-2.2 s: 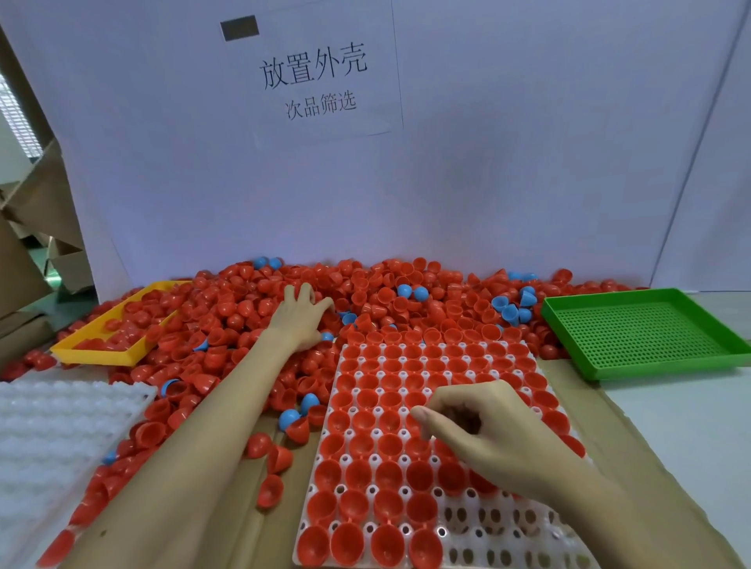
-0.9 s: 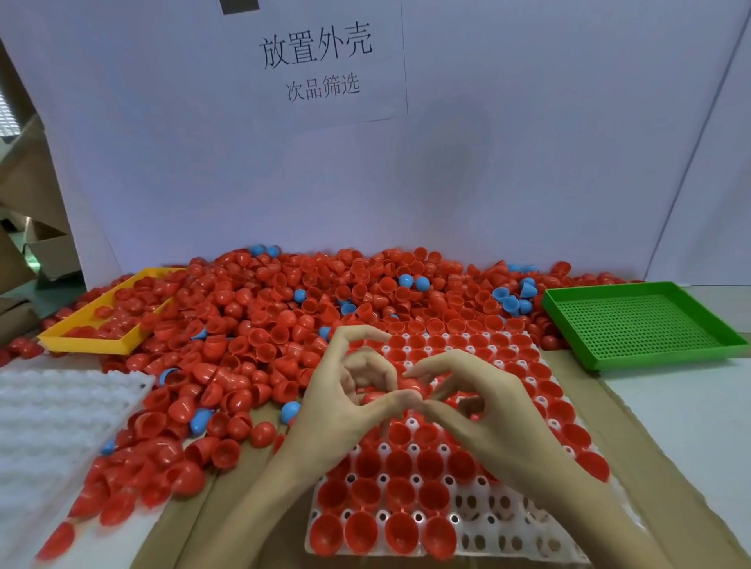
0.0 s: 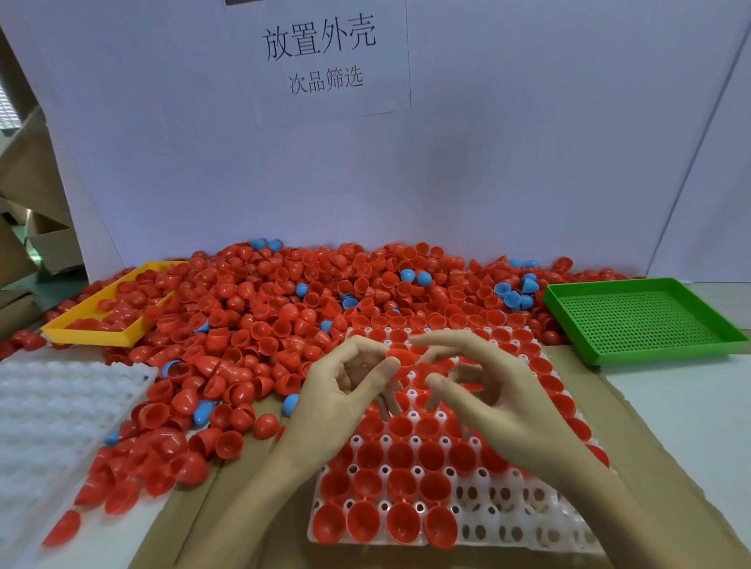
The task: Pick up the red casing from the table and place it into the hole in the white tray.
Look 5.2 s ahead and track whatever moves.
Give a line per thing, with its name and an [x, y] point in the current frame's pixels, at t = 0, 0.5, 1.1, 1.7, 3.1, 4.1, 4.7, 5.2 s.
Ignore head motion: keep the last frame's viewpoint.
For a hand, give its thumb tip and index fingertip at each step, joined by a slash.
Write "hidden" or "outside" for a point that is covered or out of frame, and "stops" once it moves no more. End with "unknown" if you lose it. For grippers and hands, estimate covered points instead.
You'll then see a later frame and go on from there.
red plastic casing: [411, 355] [421, 368] [420, 369] [466, 496] [480, 516] stops
red plastic casing: hidden hidden hidden hidden hidden hidden [371, 308] [414, 364]
left hand: [394, 356]/[395, 358] [408, 373]/[399, 350] [386, 345]/[397, 371] [355, 336]/[386, 378] [330, 330]/[345, 353] [309, 320]/[323, 311] [370, 315]/[347, 316] [415, 378]/[393, 337]
right hand: [430, 376]/[417, 343] [446, 344]/[411, 365] [421, 387]/[418, 359] [465, 480]/[443, 459] [455, 508]/[460, 480] [436, 436]/[445, 443] [440, 397]/[436, 393] [432, 391]/[431, 362]

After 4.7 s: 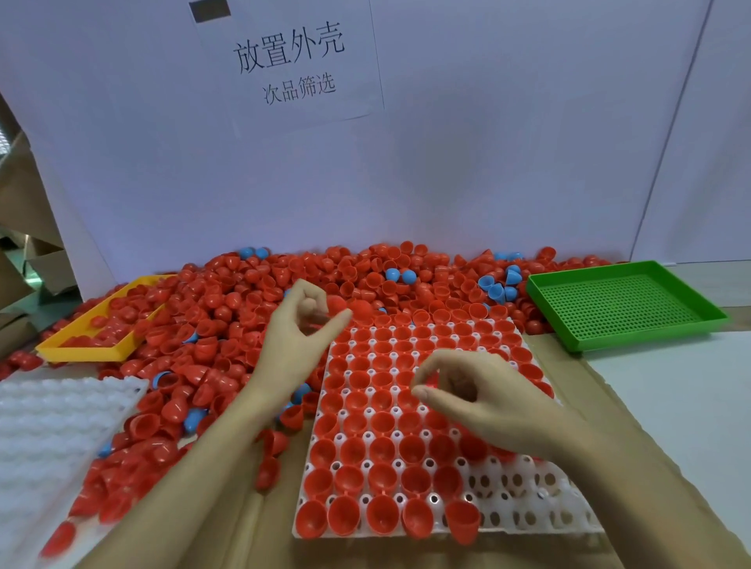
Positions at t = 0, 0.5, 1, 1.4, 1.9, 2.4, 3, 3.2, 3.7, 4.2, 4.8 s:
red plastic casing: [349, 309] [389, 360] [393, 364] [386, 352] [395, 372] [404, 368] [475, 451] [480, 478] [489, 493] [491, 499] [491, 499]
left hand: [349, 315]/[325, 318] [390, 374]/[369, 335] [392, 381]/[374, 348] [367, 354]/[379, 369] [370, 357]/[385, 401] [391, 381]/[397, 369] [321, 333]/[348, 361] [324, 336]/[350, 366] [315, 334]/[340, 364] [319, 348]/[325, 357] [311, 316]/[301, 301]
right hand: [414, 391]/[412, 387] [406, 385]/[404, 357] [410, 374]/[401, 351] [417, 355]/[403, 340] [388, 386]/[389, 348] [405, 377]/[422, 340] [467, 448]/[462, 439] [487, 479]/[480, 471] [497, 490]/[492, 481] [431, 388]/[442, 404] [447, 338]/[451, 356]

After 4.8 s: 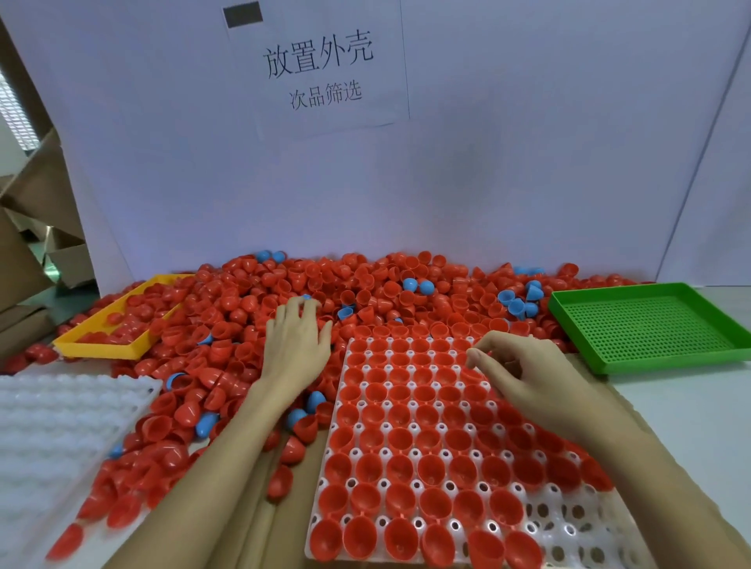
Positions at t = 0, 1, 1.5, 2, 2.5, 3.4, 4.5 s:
red plastic casing: hidden [384, 342] [407, 377] [406, 363] [418, 363] [403, 380] [553, 530]
left hand: [328, 323]/[318, 308] [402, 360]/[388, 338] [415, 392]/[399, 352] [389, 358]/[400, 388] [413, 380]/[412, 349] [398, 369]/[407, 345] [361, 365]/[365, 366]
right hand: [470, 355]/[473, 374] [448, 371]/[444, 334] [428, 393]/[426, 366] [419, 386]/[418, 326] [426, 364]/[422, 366] [423, 381]/[406, 373] [554, 528]/[549, 507]

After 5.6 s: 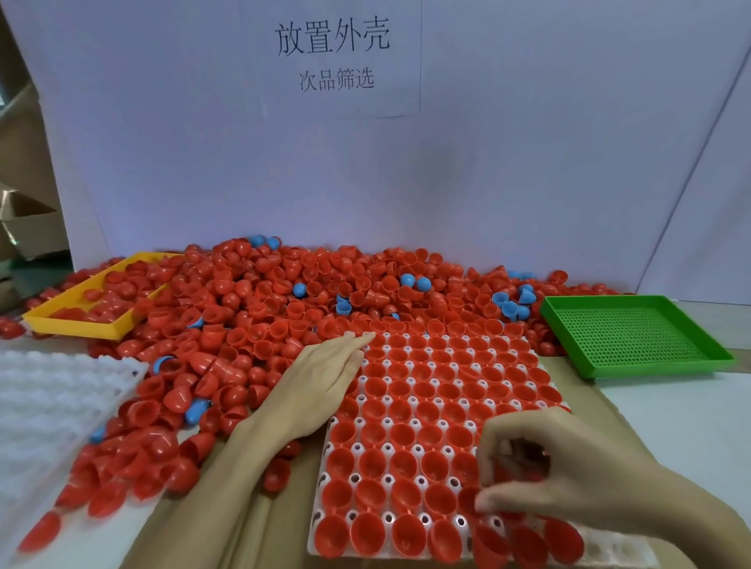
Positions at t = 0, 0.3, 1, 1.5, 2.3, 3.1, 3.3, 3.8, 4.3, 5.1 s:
red plastic casing: hidden hidden [374, 347] [443, 383] [426, 378] [433, 388] [440, 380] [529, 402] [591, 511] [592, 523]
left hand: [358, 353]/[371, 333] [335, 334]/[338, 314] [376, 358]/[362, 349] [437, 401]/[422, 359] [419, 370]/[433, 371] [426, 368]/[437, 410] [446, 406]/[433, 381] [358, 347]/[365, 361] [353, 352]/[358, 369] [300, 343]/[292, 313]
right hand: [479, 505]/[491, 479] [471, 376]/[482, 389] [475, 385]/[469, 375] [449, 407]/[444, 372] [450, 391]/[439, 373] [444, 393]/[443, 386] [451, 387]/[450, 382] [537, 409]/[530, 399] [595, 509]/[581, 495] [481, 366]/[477, 382]

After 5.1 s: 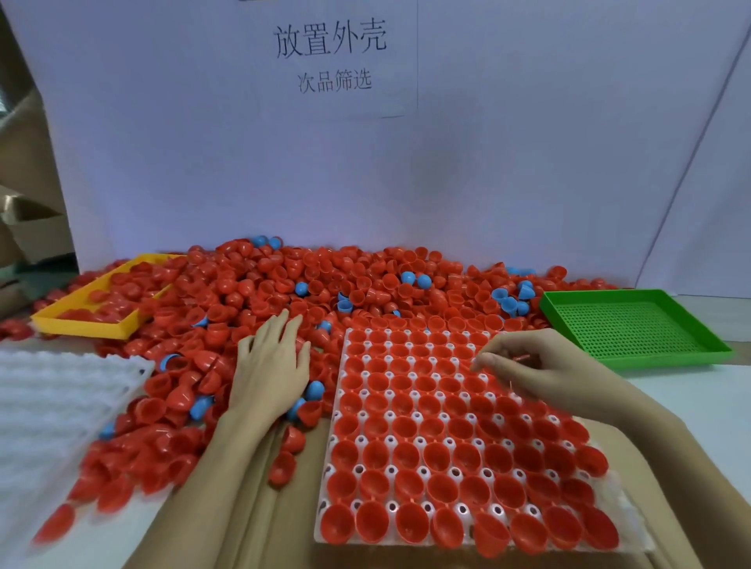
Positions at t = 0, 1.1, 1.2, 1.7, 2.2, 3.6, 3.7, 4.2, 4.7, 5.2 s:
red plastic casing: hidden [317, 299] [319, 299] [421, 370] [432, 358] [425, 372] [426, 368] [518, 373] [617, 481] [609, 518]
left hand: [303, 340]/[294, 311] [312, 315]/[313, 300] [316, 314]/[316, 298] [433, 384]/[434, 341] [426, 362]/[419, 321] [419, 350]/[421, 345] [416, 347]/[418, 342] [413, 374]/[408, 342] [408, 389]/[406, 351] [406, 387]/[406, 350]
right hand: [480, 359]/[476, 375] [492, 348]/[486, 368] [492, 349]/[486, 368] [443, 387]/[435, 347] [450, 375]/[444, 344] [436, 372]/[444, 341] [435, 379]/[447, 345] [520, 379]/[523, 370] [642, 493]/[627, 477] [599, 497]/[608, 493]

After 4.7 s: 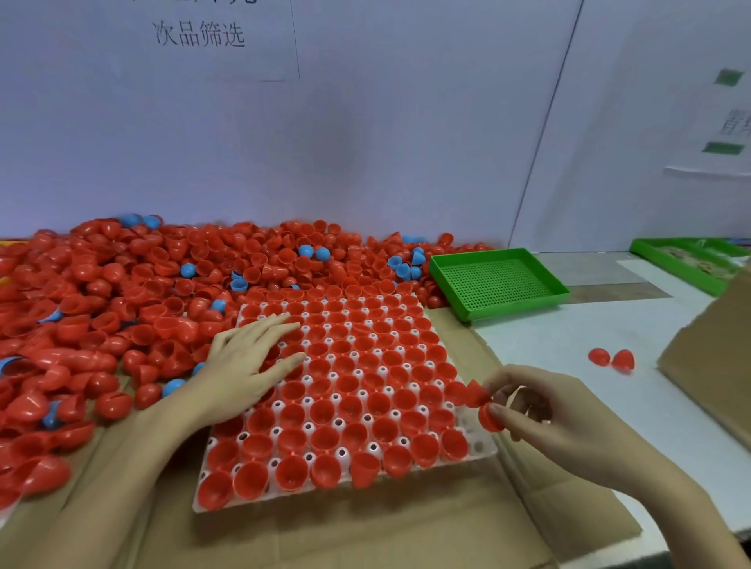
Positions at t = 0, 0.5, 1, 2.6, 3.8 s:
red plastic casing: [483, 406] [477, 436] stops
left hand: [299, 356]/[301, 321] [298, 354]/[300, 321] [296, 352]/[300, 319] [234, 317]/[251, 311] [255, 337]/[266, 322]
right hand: [492, 409]/[478, 398] [458, 418]/[464, 413] [433, 433]/[438, 422] [357, 310]/[357, 283] [421, 293]/[413, 282]

